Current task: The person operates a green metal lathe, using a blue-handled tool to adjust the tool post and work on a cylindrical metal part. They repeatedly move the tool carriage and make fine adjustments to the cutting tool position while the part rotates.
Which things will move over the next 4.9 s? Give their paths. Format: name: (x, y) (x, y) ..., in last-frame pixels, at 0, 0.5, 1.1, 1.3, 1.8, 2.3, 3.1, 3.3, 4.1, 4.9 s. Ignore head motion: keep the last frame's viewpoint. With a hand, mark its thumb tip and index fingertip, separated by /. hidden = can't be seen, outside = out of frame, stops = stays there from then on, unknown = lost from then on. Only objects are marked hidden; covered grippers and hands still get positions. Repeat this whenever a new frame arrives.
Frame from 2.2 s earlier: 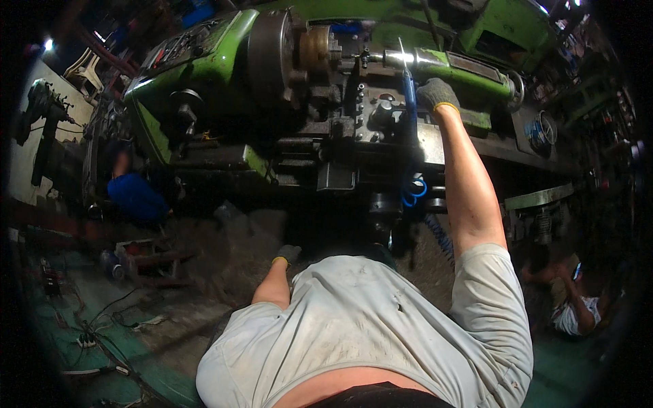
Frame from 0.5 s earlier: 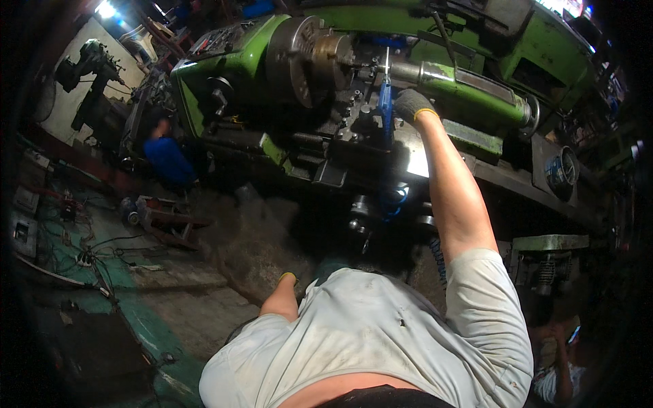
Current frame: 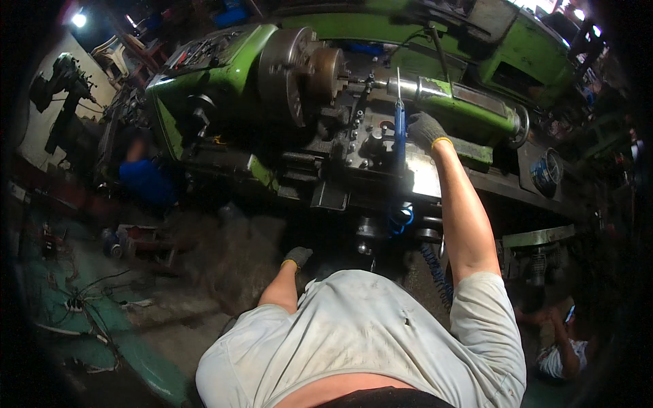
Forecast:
blue air blow gun: (400, 122) (400, 122) (400, 122) (400, 122) (400, 122) (400, 122) (400, 122) (400, 122) (460, 136) (407, 88)
left hand: (312, 253)/(309, 253) (305, 245)/(303, 245) (302, 247)/(304, 249) (309, 247)/(311, 248) (310, 257)/(308, 257) (315, 261)/(312, 261) (277, 206)/(272, 202) (292, 227)/(281, 222) (313, 192)/(304, 184) (388, 147)/(384, 131)
right hand: (407, 129)/(407, 128) (419, 131)/(419, 130) (407, 123)/(407, 121) (410, 123)/(409, 121) (406, 120)/(405, 120) (408, 126)/(405, 124) (423, 132)/(419, 127) (426, 136)/(420, 130) (443, 141)/(455, 127) (399, 89)/(400, 85)

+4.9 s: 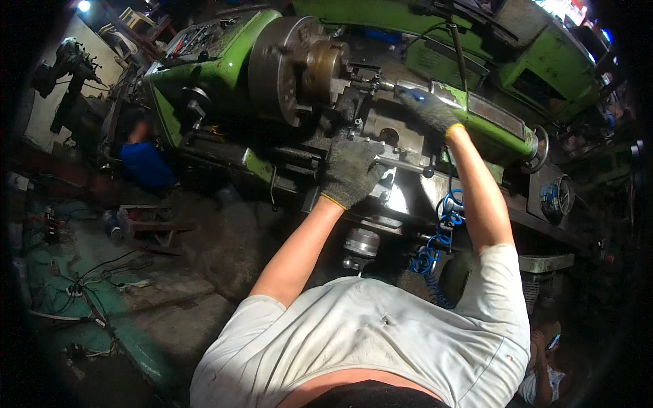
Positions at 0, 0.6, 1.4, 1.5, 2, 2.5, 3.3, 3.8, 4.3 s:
blue air blow gun: (416, 96) (388, 98) (395, 94) (395, 93) (403, 88) (404, 86) (407, 84) (407, 79) (411, 77)
right hand: (405, 97)/(408, 91) (379, 100)/(386, 92) (385, 97)/(382, 91) (386, 96)/(380, 91) (403, 97)/(389, 79) (401, 96)/(386, 78) (390, 86)/(389, 89) (390, 86)/(391, 86) (392, 74)/(396, 88)

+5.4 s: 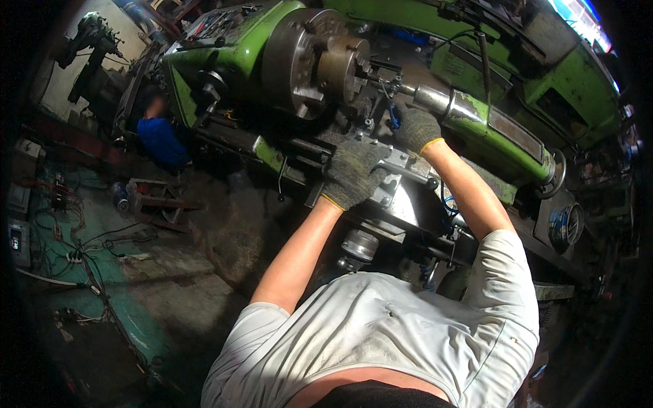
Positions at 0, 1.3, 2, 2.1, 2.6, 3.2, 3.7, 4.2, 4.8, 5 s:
right hand: (393, 127)/(398, 107) (389, 124)/(397, 106) (389, 122)/(396, 111) (391, 122)/(398, 112) (391, 120)/(397, 111) (389, 122)/(398, 108) (393, 121)/(399, 103) (389, 124)/(398, 108) (388, 110)/(397, 103) (388, 116)/(397, 107)

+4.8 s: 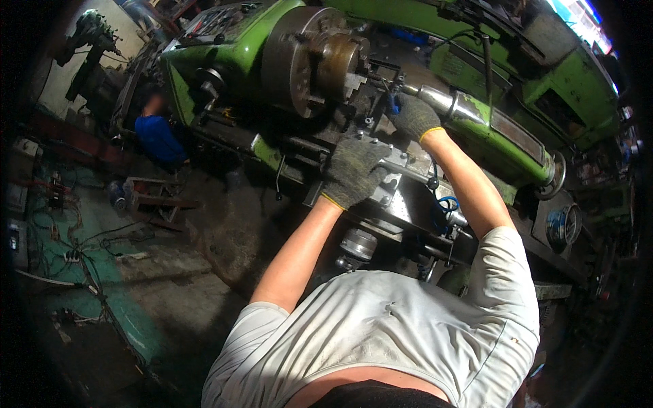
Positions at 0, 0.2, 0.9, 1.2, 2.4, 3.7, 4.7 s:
blue air blow gun: (394, 105) (392, 109) (392, 115) (389, 116) (405, 155) stops
small yellow-handled brush: hidden hidden hidden hidden (405, 144) (411, 80) (410, 85)
lathe control lever with black knob: (278, 181) (278, 181) (278, 181) (278, 181) (278, 181) (278, 172) (274, 167)
left hand: (386, 170)/(388, 152) (387, 170)/(389, 152) (387, 170)/(388, 153) (387, 171)/(389, 153) (340, 152)/(342, 136) (273, 169)/(281, 177) (282, 198)/(265, 197)
right hand: (389, 109)/(397, 102) (389, 115)/(398, 106) (392, 122)/(400, 110) (390, 122)/(398, 108) (427, 157)/(423, 139) (417, 72)/(421, 71) (407, 85)/(411, 81)

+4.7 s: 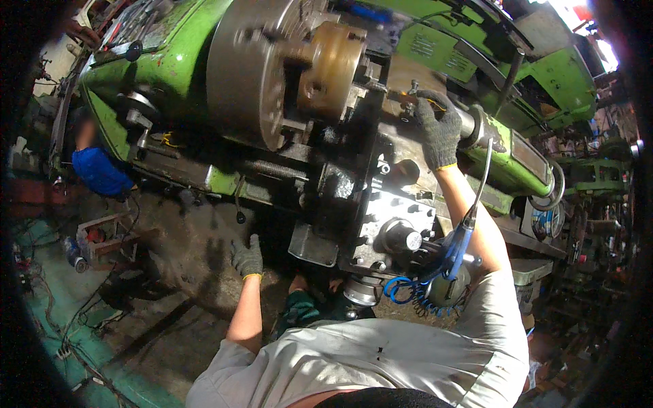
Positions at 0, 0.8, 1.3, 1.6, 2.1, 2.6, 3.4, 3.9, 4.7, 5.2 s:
small yellow-handled brush: (424, 101) (420, 93) (412, 82) (415, 82) (404, 86) (396, 107) (410, 103) (418, 100) (462, 175) (434, 165)
left hand: (255, 235)/(234, 234) (260, 253)/(240, 250) (262, 261)/(244, 257) (260, 265)/(245, 262) (262, 271)/(251, 269) (264, 285)/(256, 283) (261, 301)/(247, 296) (265, 304)/(255, 300) (271, 303)/(268, 297) (268, 332)/(267, 323)
right hand: (420, 101)/(422, 94) (430, 80)/(430, 79) (418, 70)/(418, 77) (423, 70)/(421, 72) (409, 91)/(412, 88) (398, 131)/(395, 111) (412, 64)/(412, 66) (432, 104)/(431, 98) (472, 176)/(472, 163) (441, 170)/(438, 158)

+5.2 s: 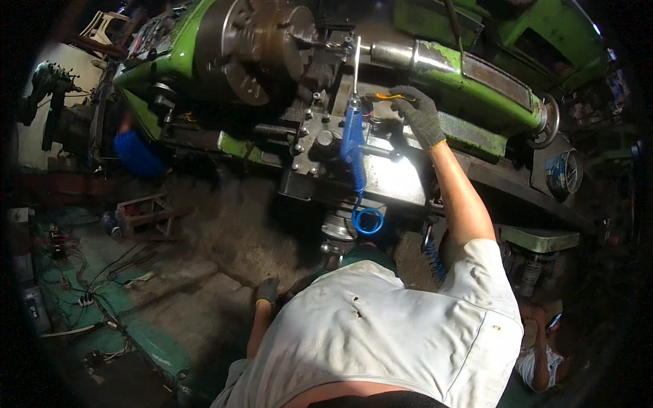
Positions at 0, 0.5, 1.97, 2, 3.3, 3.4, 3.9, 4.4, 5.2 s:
small yellow-handled brush: (388, 97) (367, 104) hidden hidden hidden (361, 51) hidden hidden hidden
left hand: (278, 289)/(278, 280) (289, 294)/(290, 285) (298, 287)/(298, 284) (298, 286)/(297, 283) (301, 286)/(297, 281) (298, 287)/(294, 283) (283, 263)/(281, 264) (273, 239)/(272, 239) (278, 232)/(279, 230)
right hand: (396, 101)/(393, 91) (375, 109)/(374, 99) (336, 20)/(345, 17) (337, 18)/(347, 16) (357, 28)/(360, 25) (366, 45)/(367, 41) (377, 111)/(375, 86) (416, 101)/(419, 92) (373, 107)/(394, 97)

